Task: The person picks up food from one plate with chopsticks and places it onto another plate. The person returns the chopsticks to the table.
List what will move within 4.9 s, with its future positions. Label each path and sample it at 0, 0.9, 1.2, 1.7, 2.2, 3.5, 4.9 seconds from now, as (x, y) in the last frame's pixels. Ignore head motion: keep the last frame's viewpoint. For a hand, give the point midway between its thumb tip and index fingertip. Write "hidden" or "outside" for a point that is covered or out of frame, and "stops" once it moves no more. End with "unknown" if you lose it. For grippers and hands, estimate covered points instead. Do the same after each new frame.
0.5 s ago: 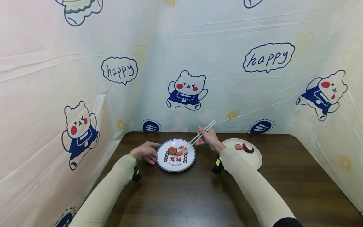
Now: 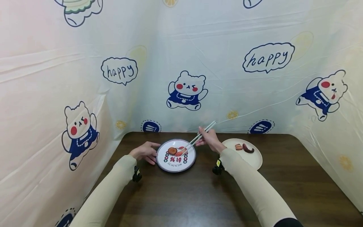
pale green chopsticks: (200, 136) (198, 136) (200, 135) (204, 135) (210, 134) (222, 134) (235, 133)
right hand: (194, 131) (191, 131) (194, 130) (200, 129) (207, 128) (219, 128) (232, 128)

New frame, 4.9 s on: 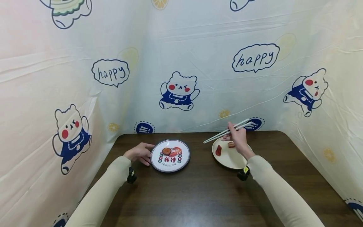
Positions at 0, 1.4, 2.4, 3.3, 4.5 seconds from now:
pale green chopsticks: (227, 131) (239, 132) (256, 135) (263, 138) (265, 143)
right hand: (223, 127) (237, 127) (251, 131) (260, 133) (261, 137)

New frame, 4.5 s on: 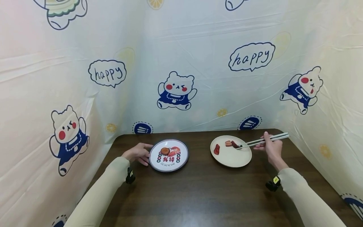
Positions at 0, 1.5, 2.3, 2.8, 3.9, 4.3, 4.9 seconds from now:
pale green chopsticks: (263, 141) (261, 140) (261, 140) (261, 140) (256, 133) (255, 133) (251, 130)
dark red curved octopus tentacle: (237, 146) (236, 146) (236, 146) (236, 146) (231, 141) (231, 141) (227, 139)
right hand: (259, 135) (257, 135) (257, 134) (258, 134) (252, 128) (251, 127) (247, 126)

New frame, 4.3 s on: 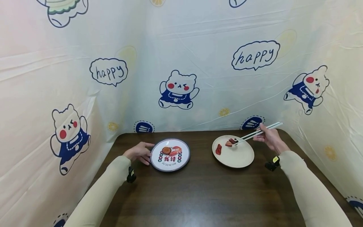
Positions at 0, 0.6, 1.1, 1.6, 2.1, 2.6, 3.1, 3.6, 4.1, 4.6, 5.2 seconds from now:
pale green chopsticks: (258, 133) (253, 131) (250, 129) (247, 127) (242, 126) (238, 127) (233, 128) (227, 127) (224, 128) (220, 129) (215, 130)
dark red curved octopus tentacle: (233, 141) (230, 140) (227, 139) (224, 138) (219, 138) (216, 139) (211, 140) (204, 138) (202, 140) (199, 141) (194, 142)
right hand: (254, 128) (250, 126) (246, 124) (242, 122) (238, 121) (234, 122) (228, 122) (222, 120) (220, 121) (217, 123) (211, 123)

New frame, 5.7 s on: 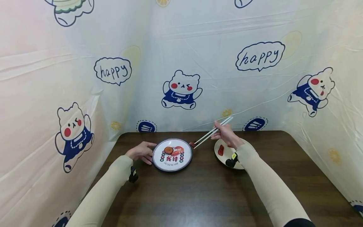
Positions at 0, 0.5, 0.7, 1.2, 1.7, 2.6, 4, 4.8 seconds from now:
pale green chopsticks: (213, 132) (208, 133) (206, 134) (204, 135) (202, 138) (199, 140) stops
dark red curved octopus tentacle: (192, 144) (187, 147) (186, 148) (183, 151) (182, 154) (181, 156) (180, 158) (179, 159)
right hand: (209, 125) (203, 127) (202, 128) (199, 130) (196, 132) (194, 135) stops

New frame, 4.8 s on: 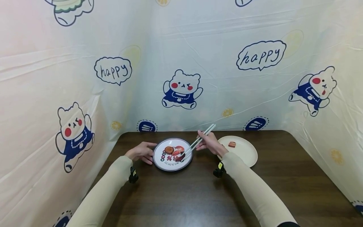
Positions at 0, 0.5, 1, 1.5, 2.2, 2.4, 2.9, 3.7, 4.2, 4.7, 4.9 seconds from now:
pale green chopsticks: (199, 142) (200, 140) (202, 138) (205, 137) (211, 135) (213, 134) (217, 135) (223, 134) (228, 134) (232, 134) (234, 134)
right hand: (193, 135) (194, 134) (198, 131) (200, 130) (206, 129) (208, 128) (214, 128) (220, 128) (226, 128) (229, 128) (231, 128)

